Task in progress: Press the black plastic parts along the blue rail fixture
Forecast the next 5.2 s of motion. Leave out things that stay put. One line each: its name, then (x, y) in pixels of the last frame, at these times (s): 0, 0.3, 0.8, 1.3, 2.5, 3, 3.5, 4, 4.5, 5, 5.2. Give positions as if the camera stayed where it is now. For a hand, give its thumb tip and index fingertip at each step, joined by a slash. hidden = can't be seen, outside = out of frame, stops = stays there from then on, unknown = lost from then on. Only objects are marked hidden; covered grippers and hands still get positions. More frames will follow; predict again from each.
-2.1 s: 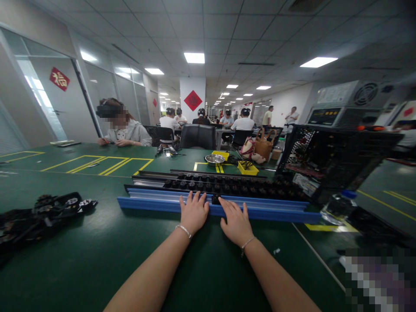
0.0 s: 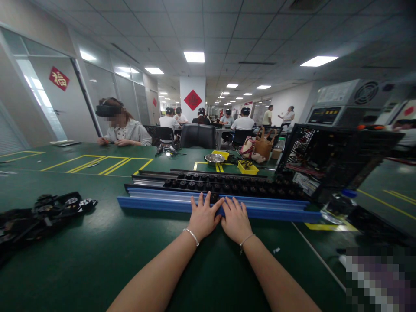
small black plastic part: (214, 198) (214, 198) (213, 198) (212, 198) (204, 198) (203, 198) (203, 197) (201, 197) (199, 197) stops
left hand: (221, 216)/(224, 198) (221, 216)/(223, 199) (220, 215)/(220, 200) (218, 214)/(218, 200) (211, 211)/(211, 200) (208, 211)/(209, 200) (207, 210)/(208, 201) (206, 210)/(207, 201) (203, 210)/(204, 200) stops

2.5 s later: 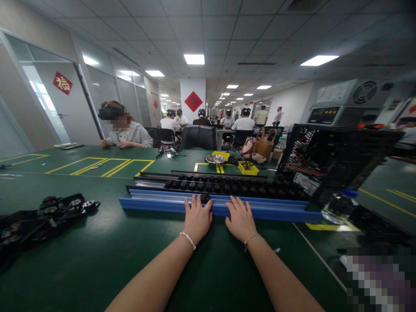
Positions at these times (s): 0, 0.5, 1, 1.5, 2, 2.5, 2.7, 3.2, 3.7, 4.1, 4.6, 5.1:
small black plastic part: (205, 198) (203, 198) (203, 198) (202, 198) (199, 198) (199, 198) (198, 198) (197, 198) (195, 198) stops
left hand: (211, 212)/(211, 201) (208, 211)/(209, 201) (208, 211)/(208, 201) (206, 211)/(207, 202) (204, 211)/(205, 201) (203, 211)/(204, 201) (202, 210)/(203, 201) (201, 210)/(202, 201) (200, 210)/(201, 202) (199, 209)/(199, 201) (198, 218)/(199, 199) (197, 219)/(198, 199)

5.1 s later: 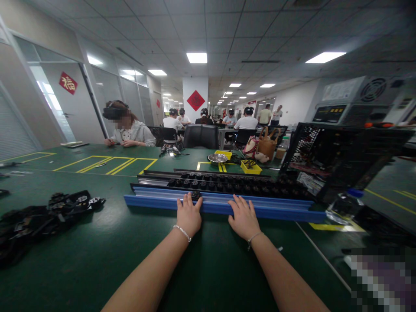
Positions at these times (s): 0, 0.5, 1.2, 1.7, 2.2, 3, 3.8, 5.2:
small black plastic part: (196, 196) (193, 195) (191, 195) (189, 195) (187, 195) (184, 194) hidden (174, 194)
left hand: (200, 217)/(201, 197) (198, 216)/(198, 197) (198, 218)/(197, 197) (196, 215)/(193, 197) (194, 215)/(190, 196) (193, 213)/(188, 196) unknown

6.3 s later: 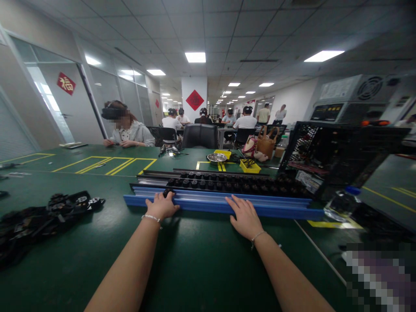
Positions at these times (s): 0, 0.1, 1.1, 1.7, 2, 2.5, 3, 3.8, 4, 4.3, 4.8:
small black plastic part: (168, 193) (168, 193) (164, 192) (162, 192) (161, 192) (160, 191) (158, 192) (153, 191) (152, 191) (151, 191) (148, 191)
left hand: (179, 205)/(172, 194) (179, 205)/(172, 194) (177, 197)/(171, 192) (174, 196)/(168, 191) (173, 196)/(167, 191) (169, 193)/(167, 191) (166, 193)/(165, 191) (159, 192)/(161, 192) (157, 192)/(159, 192) (157, 193)/(158, 192) (154, 192)/(155, 191)

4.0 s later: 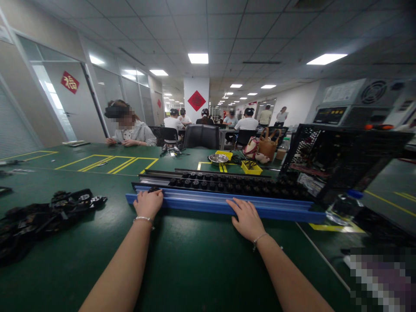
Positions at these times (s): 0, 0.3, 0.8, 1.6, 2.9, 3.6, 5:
small black plastic part: (154, 191) (153, 190) (151, 191) (148, 191) (145, 191) (143, 190) (139, 189)
left hand: (160, 191)/(161, 191) (159, 192)/(160, 191) (157, 192)/(157, 191) (155, 192)/(155, 191) (152, 191)/(153, 190) (150, 191)/(151, 189) (146, 190)/(147, 188)

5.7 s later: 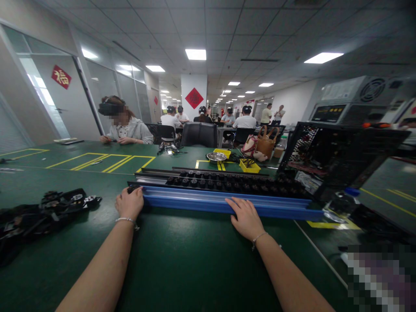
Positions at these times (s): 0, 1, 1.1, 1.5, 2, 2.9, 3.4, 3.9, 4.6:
small black plastic part: (133, 189) (130, 188) (130, 188) (129, 188) (125, 187) (121, 187) (81, 195) hidden hidden
left hand: (140, 190)/(141, 188) (136, 188)/(138, 188) (136, 188)/(138, 188) (136, 188)/(138, 187) (132, 187)/(133, 187) (126, 187)/(130, 188) (96, 195)/(92, 193) (100, 188)/(96, 184) (166, 184)/(165, 186)
right hand: (235, 215)/(226, 200) (235, 215)/(226, 200) (235, 215)/(226, 200) (235, 215)/(226, 200) (235, 214)/(226, 200) (235, 214)/(226, 200) (235, 214)/(226, 200) (232, 209)/(227, 199) (241, 195)/(239, 193)

